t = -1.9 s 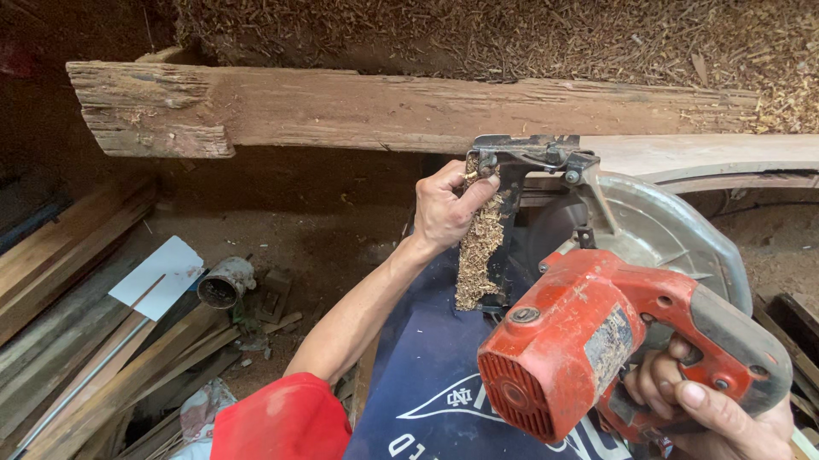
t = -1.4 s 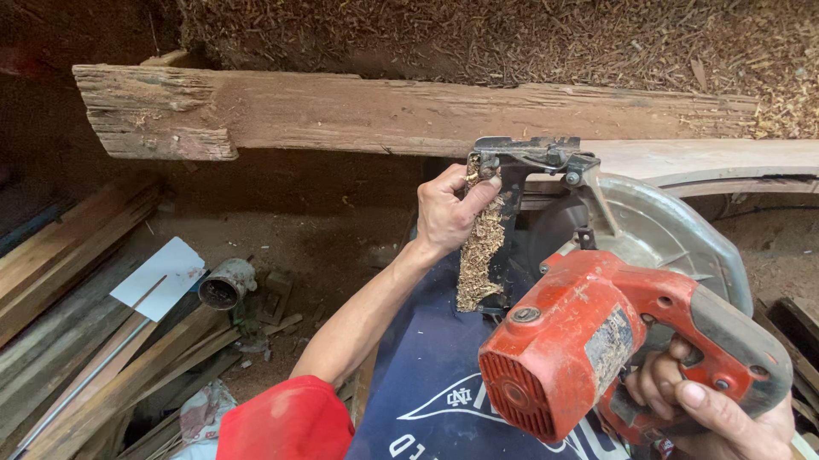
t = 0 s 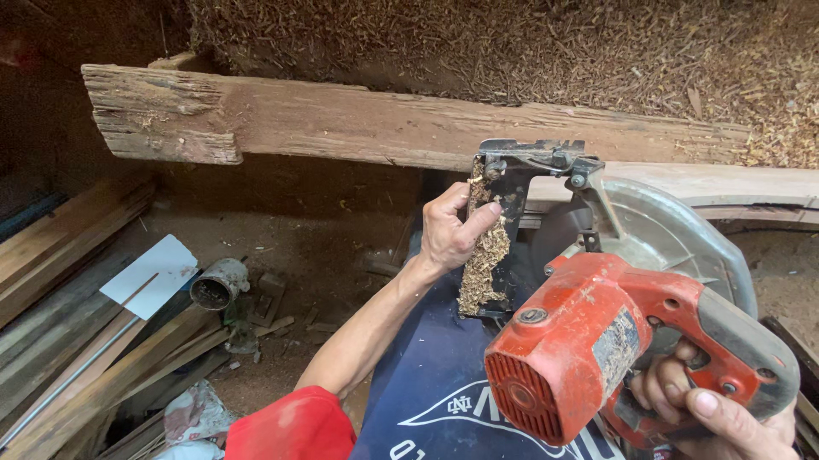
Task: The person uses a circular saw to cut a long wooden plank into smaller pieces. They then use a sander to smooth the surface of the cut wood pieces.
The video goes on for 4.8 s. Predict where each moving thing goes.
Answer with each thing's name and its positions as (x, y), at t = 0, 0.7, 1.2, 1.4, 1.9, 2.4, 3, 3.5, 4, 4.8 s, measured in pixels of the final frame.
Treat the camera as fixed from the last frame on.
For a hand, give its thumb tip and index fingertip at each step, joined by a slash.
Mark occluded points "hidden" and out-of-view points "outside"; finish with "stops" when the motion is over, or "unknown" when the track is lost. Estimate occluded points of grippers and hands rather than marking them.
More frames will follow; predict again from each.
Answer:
red circular saw: (622, 291) (630, 271) (655, 270) (664, 275) (751, 311) outside (800, 319) (757, 222) (776, 335) outside
pale curved plank with grooved edge: (717, 189) (750, 198) (795, 224) (817, 239) outside (738, 150) (539, 82) (527, 88) (517, 67) (568, 108)
left hand: (494, 208)/(493, 197) (495, 208)/(494, 195) (489, 200)/(490, 194) (487, 192)/(484, 196) (464, 194)/(489, 178) (499, 152)/(474, 111) (455, 225)/(425, 218) (456, 261)/(441, 211) (484, 120)/(522, 105) (559, 55)/(558, 36)
right hand: (699, 395)/(690, 363) (729, 374)/(708, 321) (743, 346)/(714, 298) (748, 334)/(723, 305) (799, 389)/(791, 335) outside (807, 399)/(803, 352) (763, 308)/(753, 316) (761, 400)/(761, 392) (739, 440)/(766, 412)

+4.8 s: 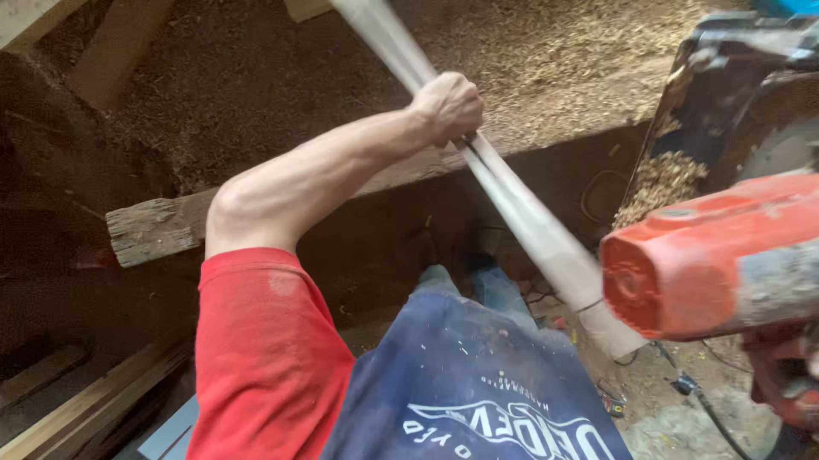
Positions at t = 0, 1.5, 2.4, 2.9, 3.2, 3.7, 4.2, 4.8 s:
red circular saw: (736, 224) (568, 202) (567, 211) (567, 210) (565, 207) (567, 203) (571, 202) (579, 208)
pale curved plank with grooved edge: (473, 151) (549, 140) (509, 148) stops
left hand: (451, 123)/(440, 113) (454, 179)/(440, 150) (461, 166)/(436, 153) (458, 163)/(435, 151) stops
right hand: (714, 351)/(719, 313) (631, 223)/(613, 211) (677, 227)/(620, 245) (677, 224)/(620, 248) (679, 220)/(621, 244) (677, 209)/(621, 240) (684, 212)/(626, 241) (696, 217)/(639, 245)

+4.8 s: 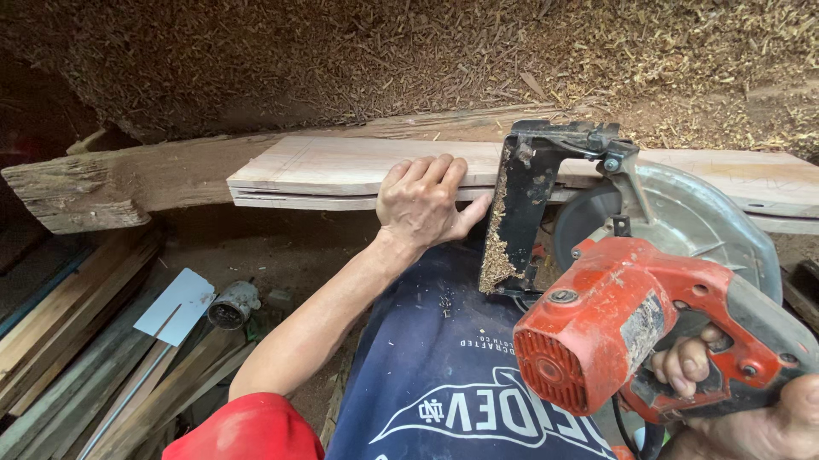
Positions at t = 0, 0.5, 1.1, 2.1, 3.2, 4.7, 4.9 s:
red circular saw: (646, 270) (646, 266) (652, 261) (666, 230) (805, 349) (420, 294) (419, 289)
pale curved plank with grooved edge: (566, 179) (564, 175) (564, 169) (572, 174) (657, 143) (455, 158) (453, 149)
left hand: (488, 193)/(455, 172) (483, 192)/(454, 169) (480, 191)/(452, 166) (487, 192)/(457, 166) (374, 183)/(321, 162) (308, 204)/(315, 184) (309, 202)/(318, 183)
right hand: outside/(713, 345) (805, 381)/(711, 344) (802, 379)/(721, 347) (786, 342)/(760, 280) (805, 448)/outside (594, 403)/(517, 359) (569, 395)/(522, 357)

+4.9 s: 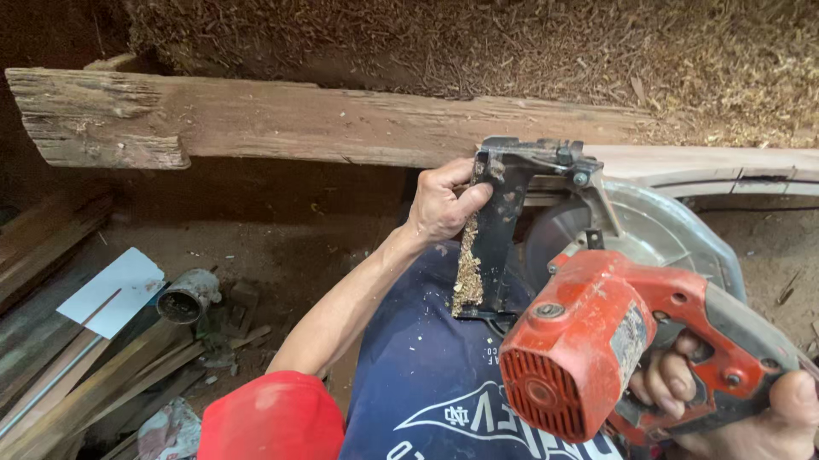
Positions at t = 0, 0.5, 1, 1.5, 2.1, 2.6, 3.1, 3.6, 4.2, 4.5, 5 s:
red circular saw: (617, 284) (615, 284) (616, 283) (615, 280) (616, 272) (622, 268) (628, 260) (632, 256) (639, 232) (653, 210) (742, 250)
pale curved plank with grooved edge: (717, 166) (707, 161) (705, 161) (704, 159) (707, 157) (711, 155) (715, 152) (721, 153) (752, 161) (810, 174) outside
left hand: (486, 188)/(496, 172) (487, 187)/(494, 170) (487, 186)/(494, 170) (488, 183)/(493, 169) (489, 178)/(490, 173) (491, 177)/(492, 171) (494, 189)/(494, 166) (494, 189)/(496, 167) (494, 186)/(494, 170) (494, 178)/(494, 165) (486, 168)/(485, 163)
right hand: (802, 375)/(686, 354) (801, 396)/(682, 366) (786, 372)/(679, 356) (799, 384)/(688, 361) (807, 371)/(691, 345) (814, 374)/(700, 346) (814, 363)/(710, 338) outside/(720, 331) (767, 339)/(731, 297) (772, 307)/(738, 252) (788, 260)/(775, 238)

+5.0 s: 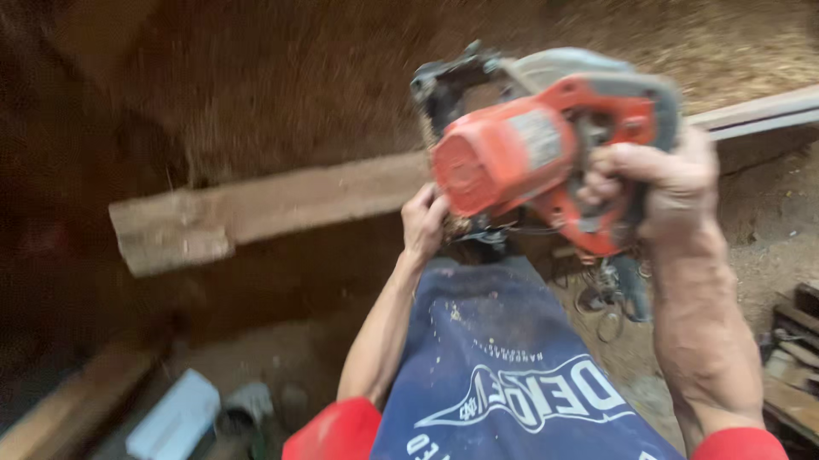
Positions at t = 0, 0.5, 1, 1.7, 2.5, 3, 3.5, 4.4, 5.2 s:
red circular saw: (553, 143) (628, 161) outside (696, 13) (673, 60) stops
pale curved plank with grooved edge: (723, 124) (797, 105) (618, 144) (508, 203) outside outside outside hidden hidden
curved plank with yellowish edge: hidden outside outside outside outside outside outside (535, 58) (416, 219)
left hand: (444, 194)/(446, 193) (485, 183)/(460, 169) (562, 176)/(522, 164) (474, 289)/(451, 301) outside outside outside (405, 317)/(399, 286) (330, 376)/(350, 340)
right hand: (620, 149)/(611, 141) (742, 233)/(741, 201) outside (742, 73)/(738, 44) outside outside outside (476, 179)/(475, 171) (464, 172)/(452, 143)

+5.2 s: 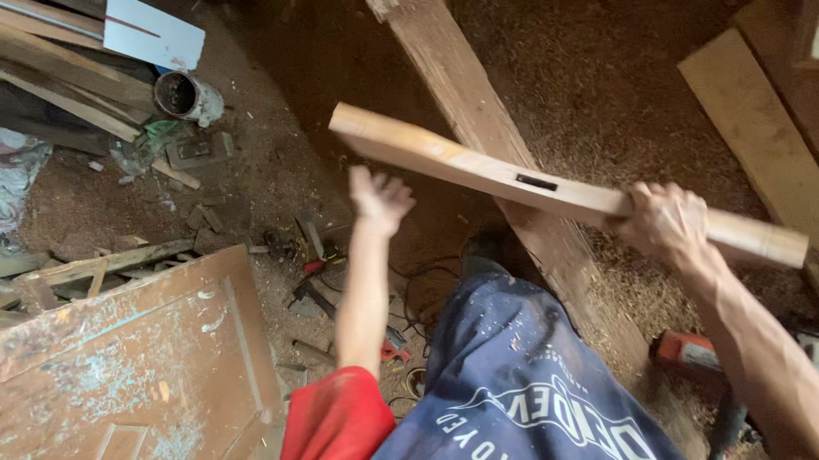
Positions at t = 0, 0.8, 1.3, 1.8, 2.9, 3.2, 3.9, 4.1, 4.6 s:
red circular saw: (729, 377) (729, 377) (756, 357) outside (608, 424) (600, 442) (568, 410) (574, 412) (579, 409)
curved plank with yellowish edge: (557, 192) (545, 195) (553, 237) (595, 255) (644, 299) (626, 316) (639, 331) (634, 328) (642, 327)
left hand: (353, 166)/(382, 173) (530, 149)/(500, 115) (492, 208)/(506, 184) (558, 237)/(572, 221) (585, 245)/(610, 230) (572, 249)/(593, 248) (608, 290)/(616, 269) (604, 288)/(611, 267) (605, 286)/(620, 266)
right hand: (607, 222)/(633, 199) (745, 398)/(794, 401) (714, 382)/(748, 378) outside outside outside outside outside/(637, 458) outside/(643, 459)

